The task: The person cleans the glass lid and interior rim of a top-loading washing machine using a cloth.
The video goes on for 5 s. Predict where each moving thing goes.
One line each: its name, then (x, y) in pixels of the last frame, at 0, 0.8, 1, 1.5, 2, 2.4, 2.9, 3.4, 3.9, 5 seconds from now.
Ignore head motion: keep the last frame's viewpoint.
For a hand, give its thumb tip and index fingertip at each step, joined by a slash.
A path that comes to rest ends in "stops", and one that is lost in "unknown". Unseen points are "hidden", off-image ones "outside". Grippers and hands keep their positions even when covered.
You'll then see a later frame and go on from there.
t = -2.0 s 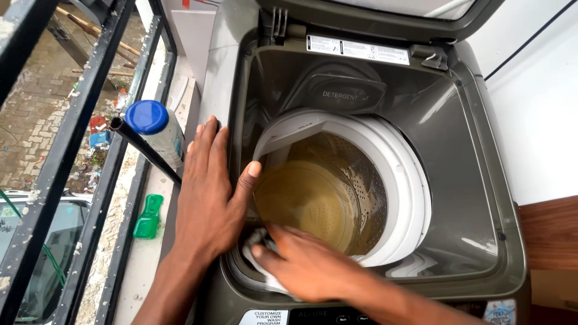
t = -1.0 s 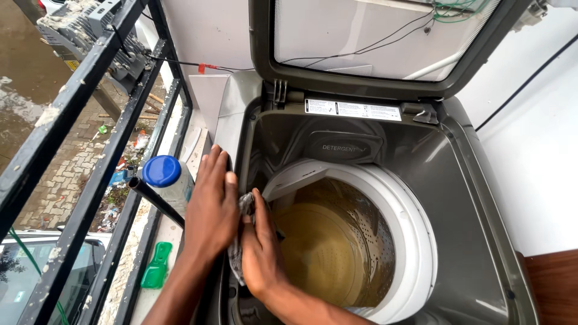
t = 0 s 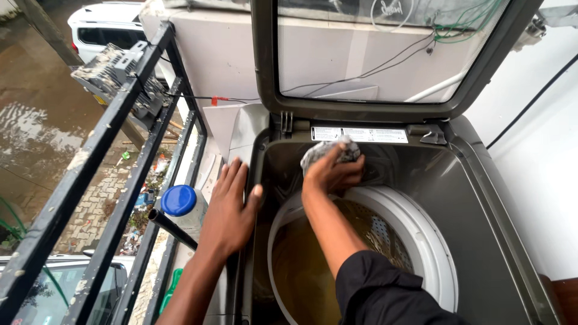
grey cleaning cloth: (327, 153) (283, 149) (301, 149) (396, 161) (313, 149) (364, 158) (426, 164) (385, 156) (310, 159) (388, 160)
left hand: (258, 190)/(240, 165) (270, 182)/(253, 151) (282, 174)/(277, 131) (286, 174)/(285, 134) (282, 176)/(282, 138) (284, 174)/(284, 137) (286, 174)/(285, 138) (292, 169)/(288, 135) (297, 166)/(287, 141) (292, 167)/(284, 142)
right hand: (336, 147)/(360, 158) (279, 176)/(273, 155) (309, 169)/(296, 156) (391, 179)/(384, 165) (312, 174)/(291, 157) (354, 182)/(344, 159) (408, 189)/(407, 158) (367, 178)/(366, 155) (307, 193)/(286, 182) (363, 172)/(379, 149)

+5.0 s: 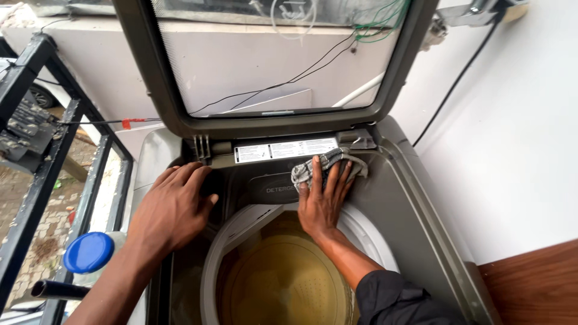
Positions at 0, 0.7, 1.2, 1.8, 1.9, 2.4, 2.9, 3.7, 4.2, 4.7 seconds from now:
grey cleaning cloth: (325, 169) (258, 172) (223, 190) (207, 290) (219, 256) (198, 231) (195, 211) outside outside outside
left hand: (215, 196)/(204, 167) (218, 192)/(205, 164) (215, 183)/(202, 154) (192, 180)/(195, 163) (186, 183)/(190, 167) (174, 213)/(166, 190) (171, 209)/(164, 196) (205, 235)/(200, 218) (203, 258)/(196, 244) (202, 259)/(195, 244)
right hand: (303, 184)/(315, 159) (239, 198)/(235, 172) (204, 232)/(203, 192) (210, 298)/(200, 261) (213, 267)/(212, 229) (177, 267)/(176, 240) (170, 241)/(180, 202) outside outside outside

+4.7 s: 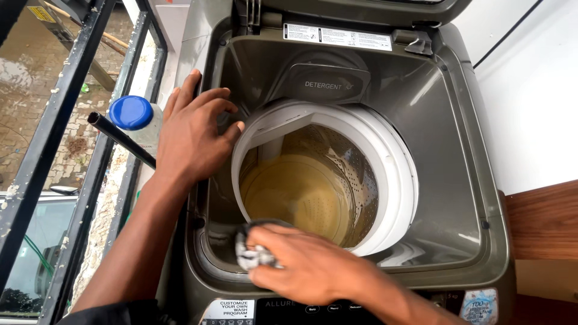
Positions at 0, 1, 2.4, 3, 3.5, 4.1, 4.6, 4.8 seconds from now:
grey cleaning cloth: (256, 247) (319, 257) (397, 273) (316, 287) (408, 255) (349, 258) (416, 182) (412, 236)
left hand: (240, 128)/(233, 114) (232, 192)/(223, 172) (228, 193)/(223, 179) (321, 234)/(311, 219) (322, 255)/(301, 267) (315, 254)/(298, 262) (362, 272)/(334, 262) (388, 269)/(358, 233)
right hand: (253, 270)/(262, 255) (321, 273)/(301, 265) (417, 309)/(393, 302) (310, 296)/(299, 291) (399, 257)/(393, 259) (359, 252)/(346, 252) (414, 222)/(405, 215) (410, 243)/(392, 241)

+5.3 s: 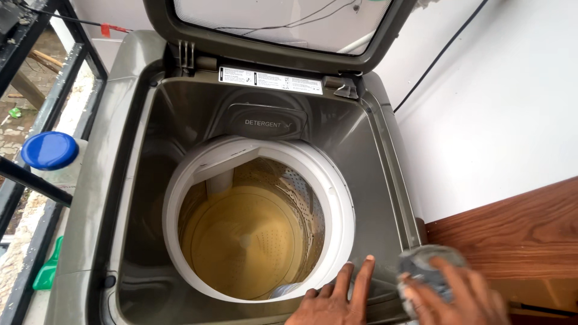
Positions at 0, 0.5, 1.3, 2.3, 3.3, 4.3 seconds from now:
grey cleaning cloth: (426, 271) (428, 206) (422, 239) (431, 184) (376, 102) (371, 93)
left hand: (369, 311)/(365, 256) (373, 312)/(374, 276) (401, 218)/(377, 189) (394, 190)/(370, 164) (391, 186)/(368, 165) (382, 162)/(360, 144)
right hand: (412, 303)/(407, 284) (411, 225)/(412, 215) (431, 248)/(426, 222) (427, 184)/(443, 168) (379, 107)/(384, 94) (372, 102)/(371, 83)

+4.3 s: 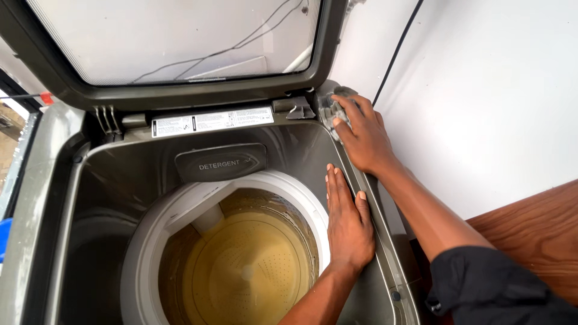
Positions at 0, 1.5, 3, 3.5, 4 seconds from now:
grey cleaning cloth: (336, 110) (337, 92) (352, 111) (361, 184) (329, 118)
left hand: (359, 190)/(335, 169) (361, 194)/(338, 173) (359, 193)/(335, 171) (365, 202)/(346, 171) (358, 196)/(334, 173)
right hand: (338, 122)/(334, 99) (339, 90)/(341, 83) (354, 109)/(361, 104) (371, 198)/(370, 166) (331, 137)/(329, 110)

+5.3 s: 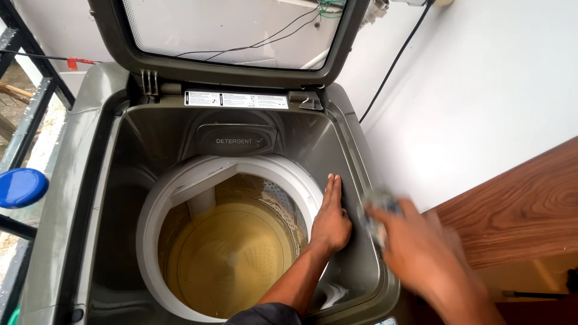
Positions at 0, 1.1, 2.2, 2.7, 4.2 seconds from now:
grey cleaning cloth: (379, 215) (379, 276) (143, 323) outside (251, 318)
left hand: (339, 217)/(335, 174) (317, 304)/(312, 300) (115, 297)/(140, 263) (81, 247)/(97, 226) (85, 253)/(85, 228)
right hand: (388, 248)/(370, 212) (378, 304)/(381, 284) outside outside outside/(272, 324)

